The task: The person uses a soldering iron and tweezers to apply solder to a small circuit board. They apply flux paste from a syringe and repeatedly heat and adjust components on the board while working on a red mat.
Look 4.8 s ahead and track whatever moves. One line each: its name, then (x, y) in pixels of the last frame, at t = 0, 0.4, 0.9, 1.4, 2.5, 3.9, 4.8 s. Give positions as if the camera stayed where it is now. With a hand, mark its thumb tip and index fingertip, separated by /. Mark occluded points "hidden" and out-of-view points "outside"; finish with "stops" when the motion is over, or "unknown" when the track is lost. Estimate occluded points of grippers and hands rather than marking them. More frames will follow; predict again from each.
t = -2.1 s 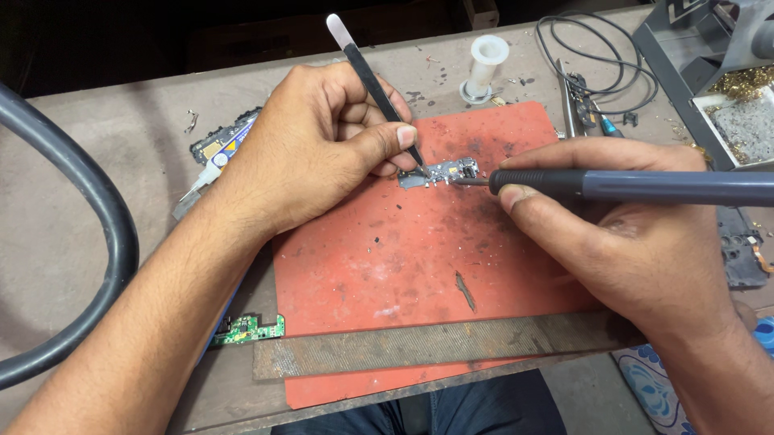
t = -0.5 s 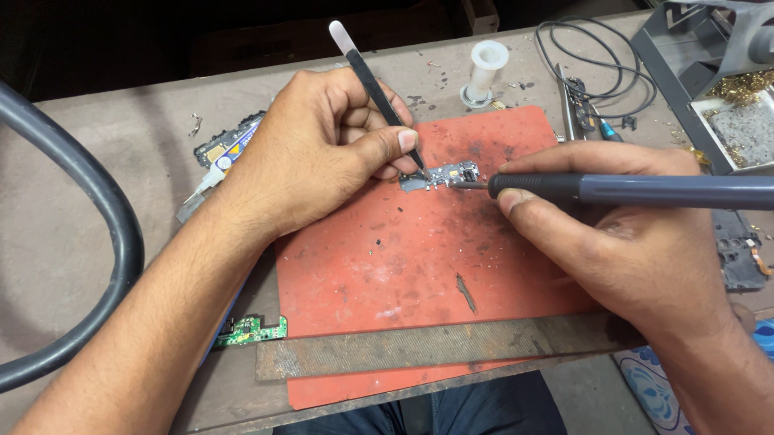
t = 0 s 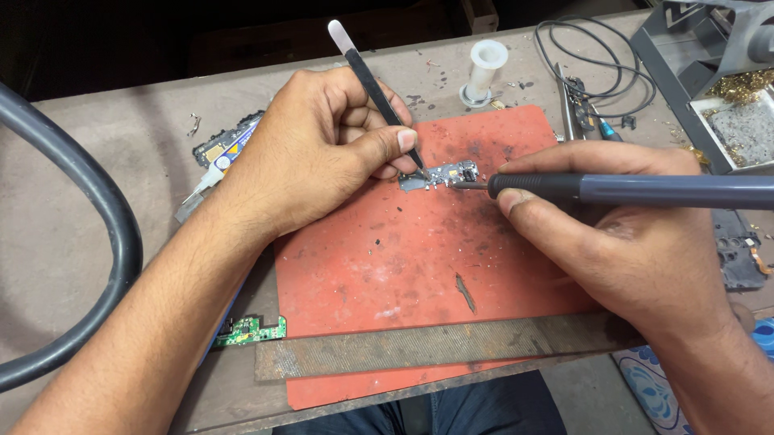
black and silver tweezers: (377, 98) (377, 97) (377, 97) (377, 98) (380, 99) (355, 57) (258, 308)
soldering iron: (629, 190) (629, 188) (631, 187) (632, 188) (635, 189) (640, 181) (573, 171)
left hand: (412, 135)/(410, 127) (412, 134)/(407, 130) (412, 134)/(407, 130) (412, 134)/(407, 130) (411, 134)/(407, 129) (376, 103)/(377, 81) (237, 353)/(247, 311)
right hand: (513, 198)/(514, 178) (516, 196)/(516, 176) (513, 194)/(515, 176) (514, 195)/(515, 177) (514, 197)/(515, 180) (543, 180)/(531, 160) (534, 186)/(519, 167)

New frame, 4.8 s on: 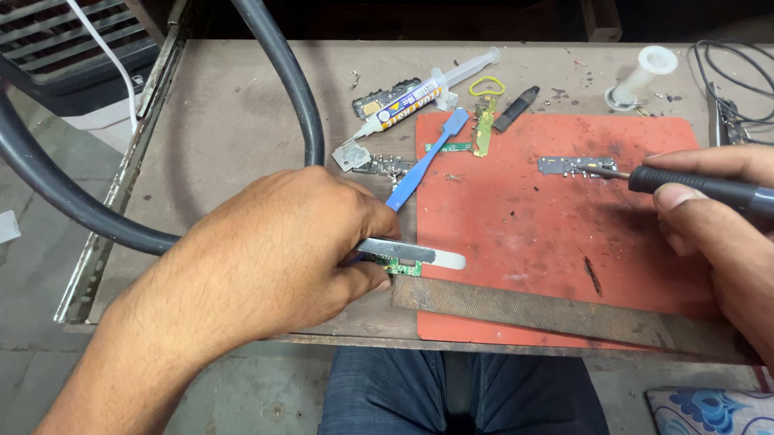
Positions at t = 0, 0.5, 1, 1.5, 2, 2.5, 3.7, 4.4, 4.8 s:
black and silver tweezers: (393, 250) (401, 244) (545, 108) (581, 93) (556, 101) (574, 12) (561, 91) (567, 95) (560, 94)
soldering iron: (720, 193) (723, 197) outside outside outside outside outside (769, 229) (771, 228)
small green circuit board: (394, 265) (458, 215) (519, 168) (578, 123) (583, 125) (611, 124) stops
left hand: (371, 283)/(381, 251) (375, 254)/(382, 231) (505, 126)/(528, 110) (553, 109)/(564, 106) (548, 124)/(559, 93) (593, 69)/(582, 53) (574, 119)/(563, 111) (577, 118)/(568, 110) (574, 118)/(562, 113)
right hand: (671, 200)/(653, 180) (667, 206)/(651, 184) (695, 181)/(685, 163) (741, 172)/(729, 150) (738, 175)/(727, 154) (727, 179)/(723, 156) (652, 211)/(653, 188) stops

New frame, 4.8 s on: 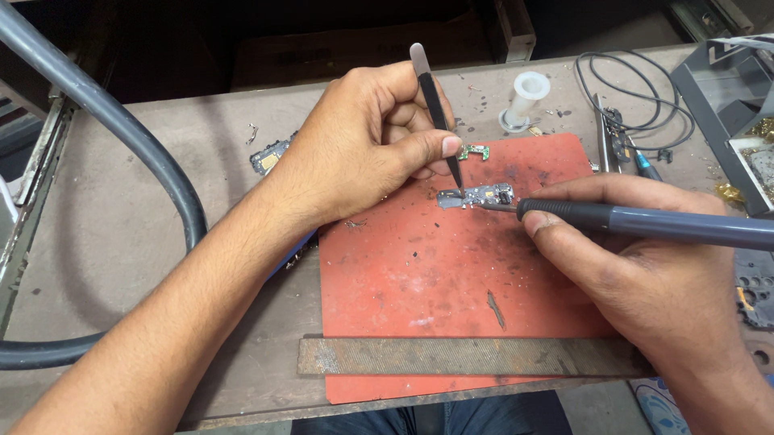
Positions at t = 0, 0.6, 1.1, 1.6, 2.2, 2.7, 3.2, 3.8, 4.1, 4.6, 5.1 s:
black and silver tweezers: (438, 118) (438, 119) (437, 118) (412, 107) (322, 160) (346, 162) (426, 130) (416, 164) (415, 156) (440, 162) (440, 175)
soldering iron: (647, 224) (645, 227) (643, 227) (652, 217) (647, 216) (654, 218) (663, 216) (659, 217) stops
left hand: (456, 140)/(444, 136) (454, 141)/(442, 137) (453, 140)/(441, 136) (418, 141)/(411, 131) (334, 191)/(340, 174) (353, 192)/(362, 174) (437, 154)/(419, 156) (418, 195)/(405, 195) (422, 183)/(415, 178) (441, 193)/(421, 194) (442, 206)/(412, 208)

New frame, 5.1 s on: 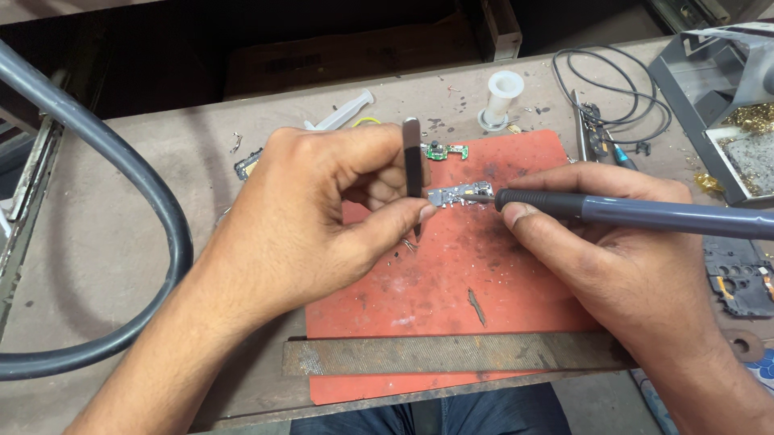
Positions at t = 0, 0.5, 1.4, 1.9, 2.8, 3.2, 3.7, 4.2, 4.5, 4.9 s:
black and silver tweezers: (414, 176) (413, 183) (407, 130) (434, 134) (465, 199) (452, 188) (420, 188) (412, 184) (398, 156) (407, 186)
soldering iron: (629, 213) (629, 214) (634, 237) (631, 238) (627, 236) (630, 239) (629, 254) (641, 237) (644, 229) (648, 223)
left hand: (417, 207)/(387, 210) (420, 217)/(397, 218) (429, 153)/(416, 155) (462, 150)/(433, 165) (481, 225)/(487, 192) (453, 213)/(452, 202) (437, 204)/(439, 190) (425, 195)/(417, 191) (413, 188)/(431, 169) (406, 235)/(387, 218)
right hand: (516, 210)/(517, 190) (516, 212)/(514, 192) (516, 199)/(502, 165) (506, 224)/(505, 177) (508, 219)/(512, 182) (509, 220)/(509, 178) (497, 229)/(496, 178) (537, 182)/(525, 153) (556, 176)/(537, 141) (557, 174)/(555, 158)

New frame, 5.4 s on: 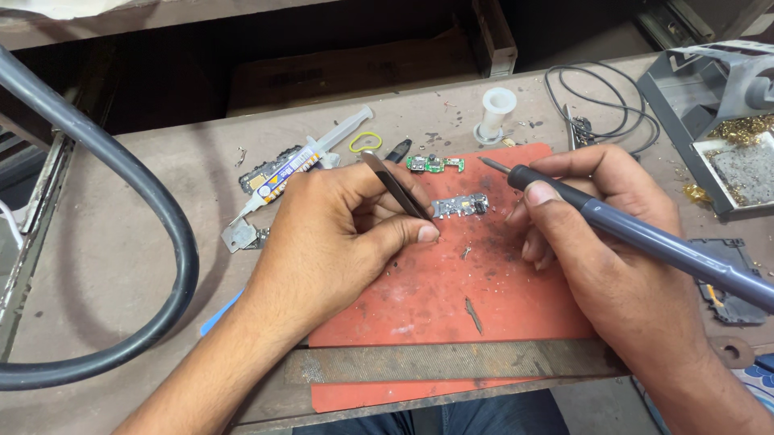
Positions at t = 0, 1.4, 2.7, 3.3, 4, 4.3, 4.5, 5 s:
black and silver tweezers: (397, 191) (422, 170) stops
soldering iron: (631, 233) (619, 225) (611, 231) (608, 245) stops
left hand: (431, 228)/(419, 218) (443, 199)/(434, 188) stops
right hand: (537, 194)/(538, 180) (515, 228)/(513, 201) (504, 229)/(506, 211) (504, 238)/(503, 213) (501, 236)/(502, 213) (506, 237)/(503, 211) (506, 239)/(506, 217) (506, 239)/(506, 217)

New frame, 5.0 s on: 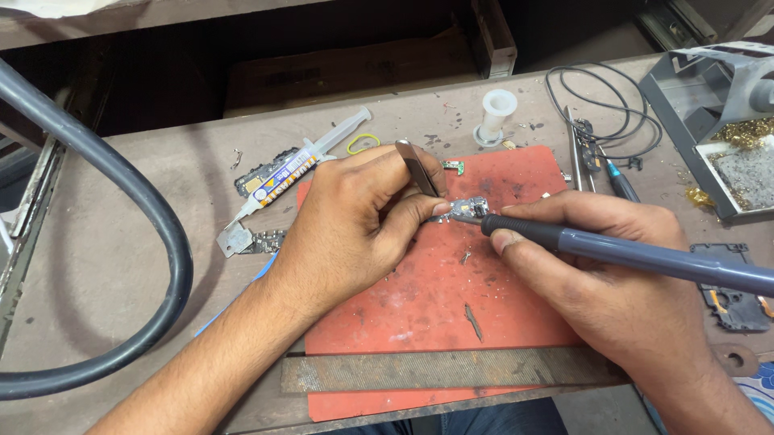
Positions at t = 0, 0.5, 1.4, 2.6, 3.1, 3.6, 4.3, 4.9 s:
black and silver tweezers: (418, 173) (416, 168) (480, 86) (568, 198) stops
soldering iron: (614, 250) (621, 246) (769, 164) (761, 197) (749, 198) (693, 217) (652, 239) (647, 241)
flux paste syringe: (299, 164) (299, 164) (299, 164) (317, 134) (291, 25) (388, 113) (404, 110) (415, 119)
left hand: (440, 202)/(431, 192) (442, 200)/(432, 188) (482, 156)/(492, 74) (299, 161)/(306, 115) (301, 61)/(285, 11) (403, 140)/outside (423, 119)/outside (428, 129)/outside
right hand: (509, 244)/(509, 221) (516, 239)/(513, 220) (707, 151)/(707, 125) (683, 159)/(693, 135) (677, 166)/(695, 135) (608, 193)/(607, 166) (535, 225)/(533, 209) (531, 224)/(533, 211)

